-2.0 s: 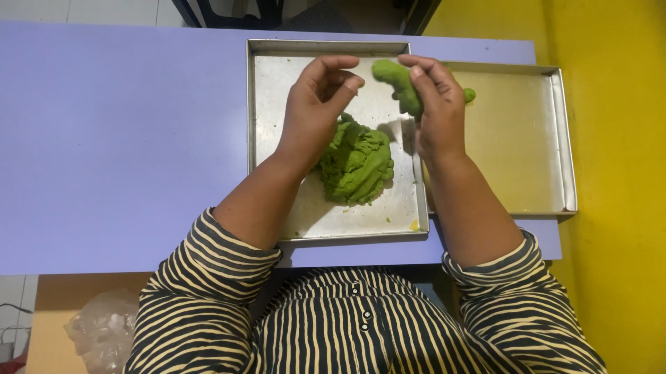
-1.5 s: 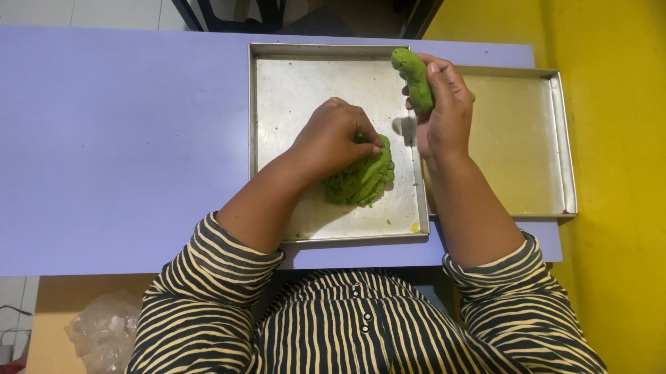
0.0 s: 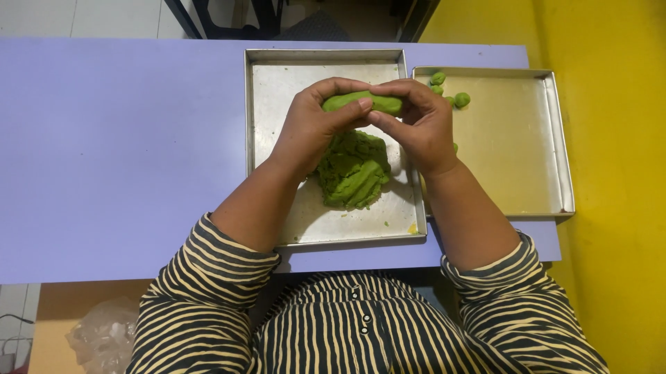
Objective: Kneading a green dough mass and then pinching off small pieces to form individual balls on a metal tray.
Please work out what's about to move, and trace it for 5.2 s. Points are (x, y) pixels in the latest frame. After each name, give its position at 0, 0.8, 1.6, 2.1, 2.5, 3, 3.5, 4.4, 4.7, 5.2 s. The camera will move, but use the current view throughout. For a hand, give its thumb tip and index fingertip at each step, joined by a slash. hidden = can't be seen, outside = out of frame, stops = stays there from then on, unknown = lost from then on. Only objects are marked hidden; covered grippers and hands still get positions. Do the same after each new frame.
long green dough log: (361, 103) (315, 83) (327, 83) (318, 107) (310, 113) (328, 93) (311, 106) (327, 103) (317, 110) (334, 103)
left hand: (373, 102)/(369, 88) (319, 64)/(325, 46) (322, 66)/(327, 46) (318, 60)/(333, 71) (290, 49)/(310, 97) (333, 67)/(340, 61) (295, 50)/(315, 96) (340, 70)/(352, 82) (311, 51)/(319, 101) (348, 80)/(359, 55)
right hand: (364, 116)/(373, 87) (349, 171)/(344, 148) (358, 144)/(344, 133) (368, 118)/(358, 113) (368, 111)/(361, 112) (381, 97)/(368, 101) stops

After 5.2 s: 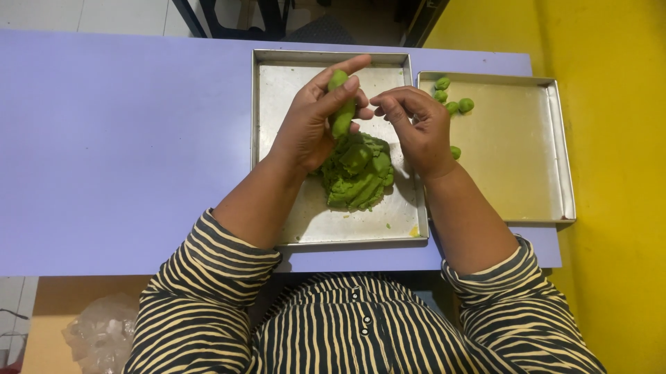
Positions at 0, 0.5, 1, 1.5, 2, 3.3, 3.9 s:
long green dough log: (341, 105) (328, 111) (339, 95) (327, 111) (332, 108) (320, 109) (322, 108)
short green dough piece: (356, 158) (356, 158) (356, 158) (356, 158) (356, 158) (408, 109) hidden
left hand: (357, 82)/(367, 59) (334, 61)/(332, 102) (341, 70)/(357, 61) (326, 59)/(327, 103) (353, 79)/(344, 83) (328, 63)/(329, 78) (330, 66)/(330, 80)
right hand: (385, 101)/(374, 103) (384, 101)/(372, 105) (382, 100)/(372, 107) (382, 101)/(372, 106) (383, 100)/(373, 105) (390, 98)/(392, 105) (415, 96)/(419, 141)

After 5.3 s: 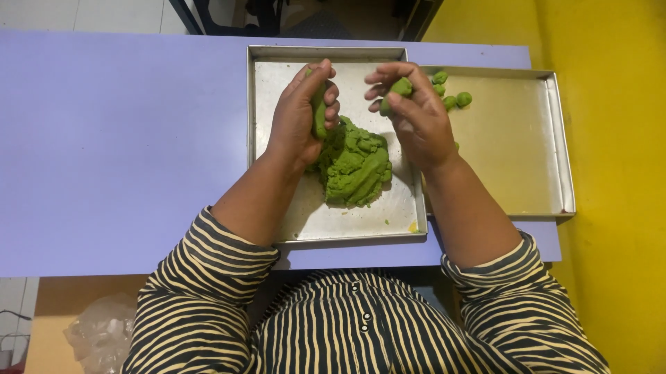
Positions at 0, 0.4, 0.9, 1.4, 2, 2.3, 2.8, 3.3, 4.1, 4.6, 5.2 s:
long green dough log: (318, 105) (318, 105) (320, 106) (321, 106) (323, 112) (331, 107) (322, 114) (325, 87) (346, 89) (348, 96) (341, 93)
short green dough piece: (396, 96) (401, 100) (403, 102) (405, 103) (408, 107) (403, 104) (396, 98) (390, 92) (376, 111) stops
left hand: (329, 62)/(327, 77) (329, 64)/(327, 77) (331, 65)/(328, 79) (332, 66)/(331, 78) (320, 54)/(328, 84) (338, 70)/(350, 76) (324, 56)/(331, 92) (327, 87)/(325, 52) (355, 84)/(339, 76) (367, 100)/(347, 84) (361, 91)/(344, 76)
right hand: (390, 98)/(380, 75) (380, 97)/(389, 85) (420, 83)/(418, 127) (391, 89)/(395, 82) (416, 83)/(400, 102) (393, 86)/(400, 90) (415, 78)/(414, 125) (378, 100)/(389, 56) (383, 98)/(384, 68) (367, 109)/(372, 94) (390, 90)/(385, 72)

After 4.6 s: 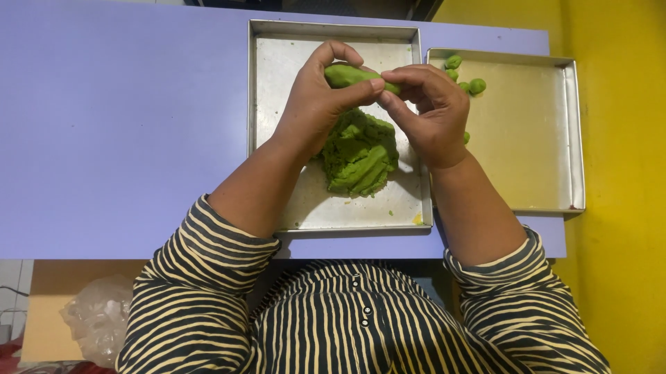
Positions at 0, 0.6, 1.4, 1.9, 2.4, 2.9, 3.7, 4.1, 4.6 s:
long green dough log: (358, 78) (351, 75) (350, 72) (350, 73) (353, 75) (364, 78) (367, 92) (361, 86) (360, 83)
small green dough ball: hidden (399, 70) (406, 69) (408, 65) (514, 23) hidden hidden hidden hidden
small green dough ball: hidden hidden hidden hidden hidden hidden hidden (409, 79) (397, 88)
left hand: (380, 83)/(358, 65) (373, 73)/(354, 56) (371, 71)/(355, 56) (371, 71)/(355, 57) (372, 74)/(356, 59) (380, 82)/(378, 62) (390, 99)/(385, 85) (386, 90)/(379, 77) (387, 85)/(380, 70)
right hand: (379, 94)/(385, 77) (405, 73)/(399, 52) (406, 69)/(411, 61) (408, 68)/(407, 49) (513, 19)/(511, 11) (460, 49)/(457, 34) (388, 102)/(393, 89) (415, 83)/(406, 66) (396, 90)/(395, 83)

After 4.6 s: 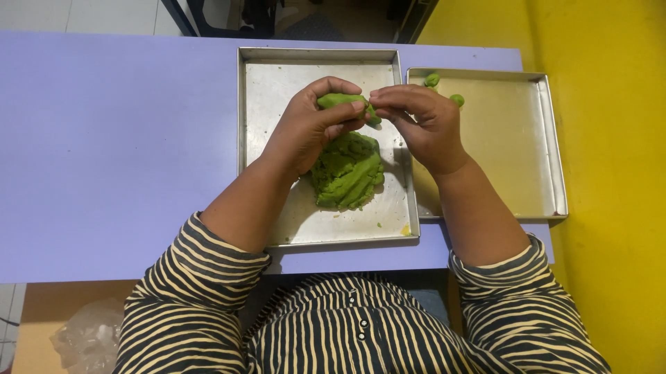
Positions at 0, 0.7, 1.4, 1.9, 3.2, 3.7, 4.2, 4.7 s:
right hand: (376, 108)/(374, 101) (377, 108)/(371, 96) (382, 104)/(375, 95) (377, 108)/(375, 102) (378, 100)/(373, 96) (380, 102)/(375, 90) stops

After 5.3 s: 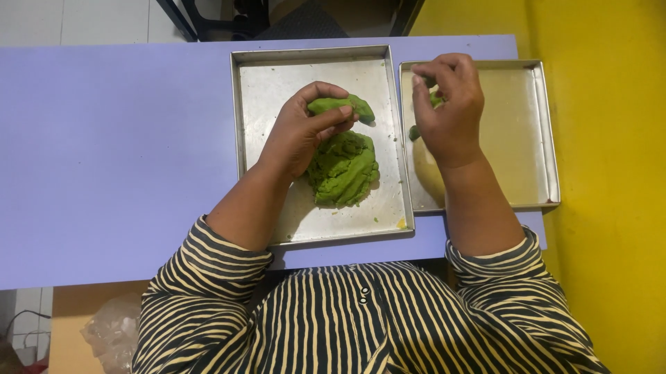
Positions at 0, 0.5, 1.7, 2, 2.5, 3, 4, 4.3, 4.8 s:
long green dough log: (330, 106) (336, 112) (344, 120) (342, 116) (340, 119) (342, 119) (342, 118) stops
left hand: (350, 110)/(343, 97) (355, 120)/(354, 99) (362, 125)/(360, 111) (359, 120)/(358, 105) (358, 121)/(357, 101) (360, 120)/(355, 107) (359, 122)/(354, 106) (357, 115)/(355, 103) (354, 113)/(353, 102)
right hand: (418, 77)/(415, 71) (352, 133)/(345, 108) (360, 127)/(361, 114) (366, 116)/(360, 105) (357, 124)/(354, 112) (365, 117)/(362, 113) (366, 117)/(361, 113) (373, 110)/(363, 102) (379, 104)/(369, 99)

